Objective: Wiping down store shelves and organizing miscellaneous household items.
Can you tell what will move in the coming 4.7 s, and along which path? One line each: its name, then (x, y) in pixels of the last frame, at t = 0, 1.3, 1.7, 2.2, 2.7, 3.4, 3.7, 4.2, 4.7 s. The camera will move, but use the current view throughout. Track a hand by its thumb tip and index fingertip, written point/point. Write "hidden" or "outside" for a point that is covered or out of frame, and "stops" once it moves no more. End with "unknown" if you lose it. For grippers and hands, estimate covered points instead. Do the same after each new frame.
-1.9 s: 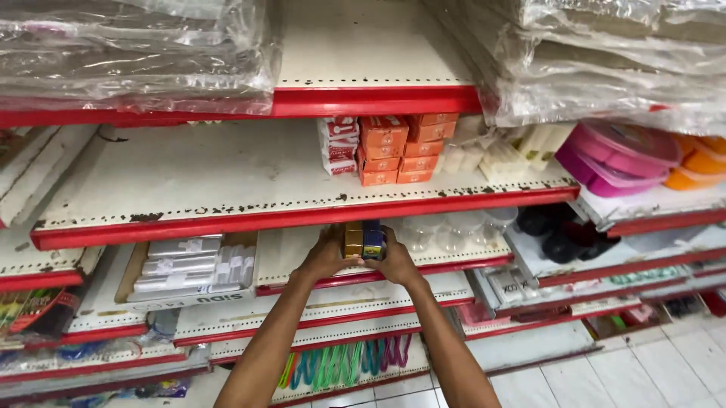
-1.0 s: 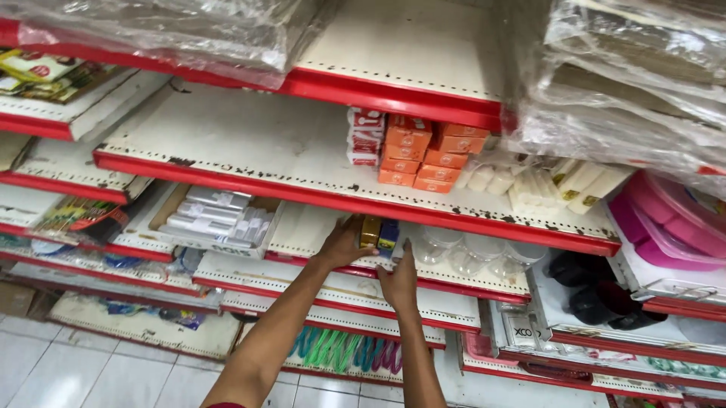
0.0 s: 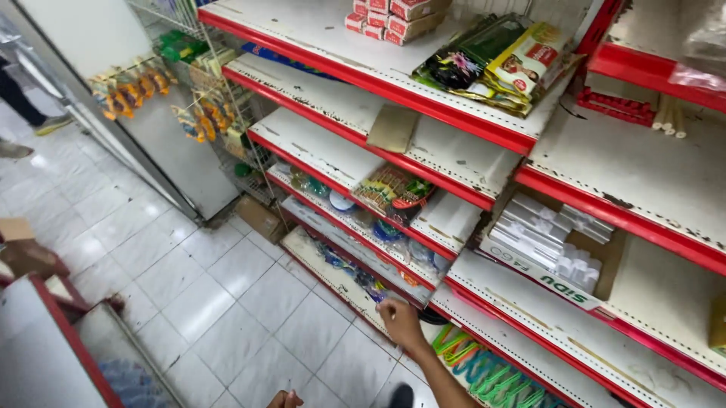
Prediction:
folded tan cloth: (392, 128) (392, 128) (392, 128) (392, 128) (392, 128) (307, 202) (319, 266) outside outside
clear pack of incense sticks with yellow labels: (382, 187) (351, 184) (331, 193) (358, 190) (363, 181) (378, 181) stops
black, red and green packet: (411, 201) (411, 201) (404, 194) (417, 200) (438, 205) stops
right hand: (381, 309)/(381, 313) (327, 204)/(328, 193) (391, 194)/(425, 205) (404, 202)/(431, 207) (380, 195)/(387, 195) (309, 222)/(314, 209) (280, 271)/(293, 262) outside outside

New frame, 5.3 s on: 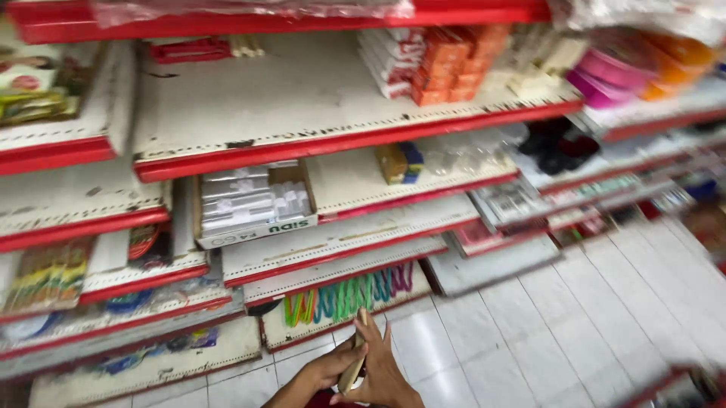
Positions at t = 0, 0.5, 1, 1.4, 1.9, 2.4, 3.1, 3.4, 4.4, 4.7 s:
folded tan cloth: (355, 354) (365, 339) (365, 362) (400, 352) (409, 349) (409, 350) (337, 330) (348, 327) (384, 309) (390, 303)
pair of small yellow and blue boxes: (399, 162) (399, 162) (399, 162) (399, 162) (399, 162) (399, 162) (399, 162) (400, 164) (394, 147) (394, 147)
left hand: (363, 344)/(369, 334) (360, 344)/(353, 333) (362, 366)/(353, 354) (387, 353)/(385, 343) (396, 355)/(395, 345) (394, 356)/(390, 347) (325, 314)/(335, 313) (334, 314)/(338, 310) (367, 304)/(366, 294) (373, 305)/(377, 301)
right hand: (332, 402)/(355, 320) (389, 339)/(376, 316) (376, 349)/(367, 336) (411, 341)/(404, 339) (417, 338)/(417, 340) (415, 353)/(406, 337) (414, 193)/(427, 169) (409, 184)/(413, 157) (416, 205)/(420, 184) (400, 293)/(390, 275)

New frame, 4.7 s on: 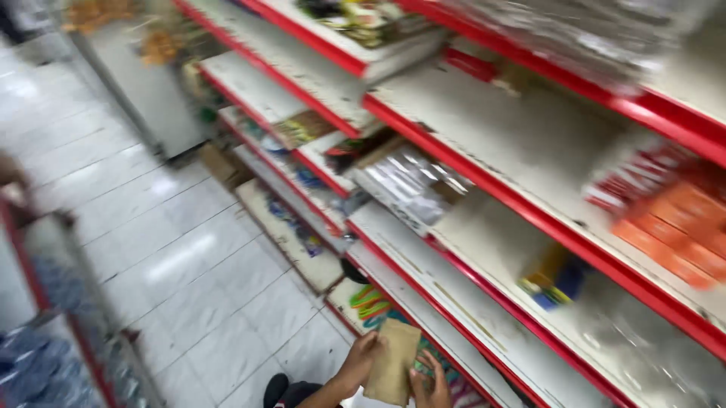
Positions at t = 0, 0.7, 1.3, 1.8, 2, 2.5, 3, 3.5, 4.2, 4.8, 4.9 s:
folded tan cloth: (392, 362) (243, 312) (200, 229) (175, 169) (181, 160) (168, 161) (166, 160) (169, 150) (171, 156) (169, 167) (171, 165)
left hand: (380, 344)/(386, 346) (214, 312)/(225, 307) (185, 229)/(178, 200) (180, 166)/(167, 148) (181, 152)/(177, 136) (161, 144)/(171, 143) (159, 148)/(176, 139) (157, 152)/(152, 155) (159, 167)/(163, 170) (165, 174)/(161, 184) (164, 173)/(160, 183)
right hand: (410, 371)/(423, 352) (258, 306)/(267, 292) (213, 234)/(218, 232) (185, 176)/(188, 181) (186, 169)/(192, 169) (175, 160)/(180, 164) (173, 156)/(177, 162) (172, 145)/(176, 148) (172, 148)/(174, 150) (168, 155)/(175, 157) (169, 155)/(175, 157)

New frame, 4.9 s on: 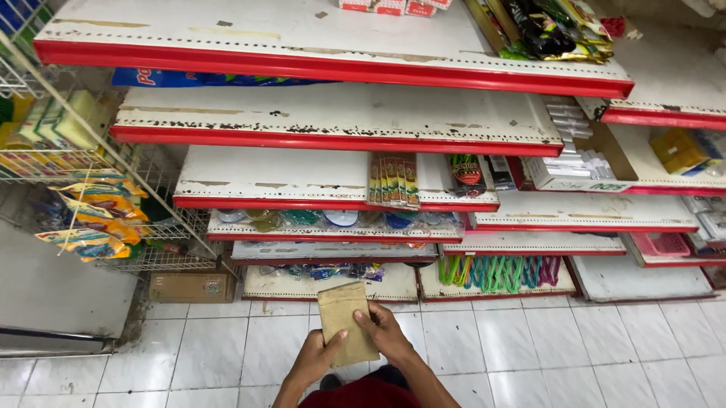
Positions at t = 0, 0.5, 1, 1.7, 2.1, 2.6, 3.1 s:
folded tan cloth: (348, 324) (359, 323) (361, 317) (401, 297) (399, 299) (337, 314) (310, 328)
left hand: (342, 338)/(343, 351) (343, 338)/(347, 350) (349, 338)/(356, 340) (390, 324)/(395, 322) (391, 325)/(394, 321) (323, 339)/(330, 340) (293, 351)/(297, 357)
right hand: (357, 317)/(350, 312) (365, 322)/(363, 319) (368, 315)/(366, 312) (407, 300)/(403, 294) (402, 300)/(398, 293) (342, 315)/(342, 309) (312, 334)/(313, 327)

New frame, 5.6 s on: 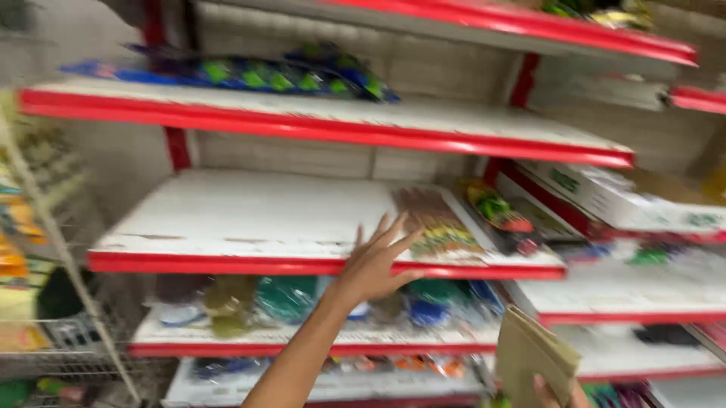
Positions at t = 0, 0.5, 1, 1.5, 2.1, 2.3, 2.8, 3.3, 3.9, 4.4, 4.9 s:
folded tan cloth: (533, 360) (247, 250) (187, 196) (206, 219) (234, 192) (209, 212) (334, 198) (189, 179) (197, 179) (237, 191) (261, 220)
left hand: (414, 275)/(414, 235) (154, 268)/(136, 253) (136, 279)/(139, 272) (130, 276)/(136, 265) (130, 285)/(134, 272) (124, 279)/(130, 272) (113, 288)/(119, 279) (119, 282)/(130, 269) (123, 289)/(135, 274) (123, 289)/(134, 274) (141, 316)/(150, 302)
right hand: (525, 366)/(527, 340) (232, 272)/(223, 257) (173, 207)/(166, 194) (195, 234)/(184, 228) (219, 196)/(210, 194) (204, 225)/(188, 217) (316, 201)/(313, 194) (177, 187)/(167, 184) (189, 187)/(184, 178) (228, 199)/(212, 198) (257, 223)/(242, 221)

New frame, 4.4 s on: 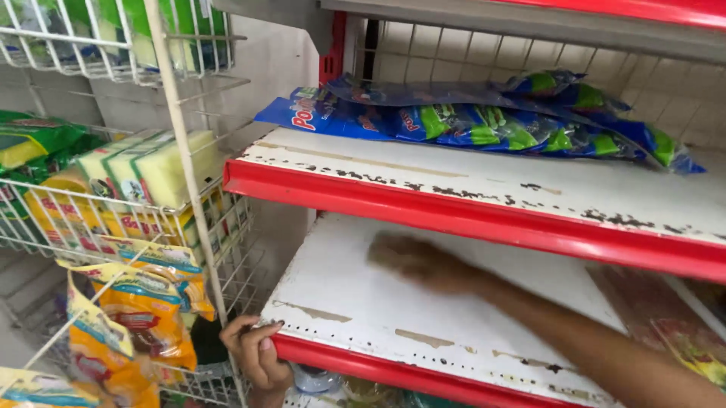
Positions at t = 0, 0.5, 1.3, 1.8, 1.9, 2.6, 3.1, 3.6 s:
folded tan cloth: (399, 255) (427, 299) (443, 311) (321, 313) (317, 310) (362, 253) (375, 293) (408, 276)
left hand: (268, 347)/(278, 329) (259, 340)/(268, 327) (281, 340)/(281, 334) (259, 332)/(243, 321) (257, 333)/(242, 319) (243, 339)/(243, 309) (247, 343)/(258, 328) (254, 345)/(261, 333)
right hand: (392, 268)/(365, 255) (428, 308)/(399, 290) (451, 335)/(404, 308) (329, 343)/(296, 323) (327, 330)/(294, 315) (360, 269)/(333, 258) (387, 311)/(347, 296) (408, 294)/(383, 275)

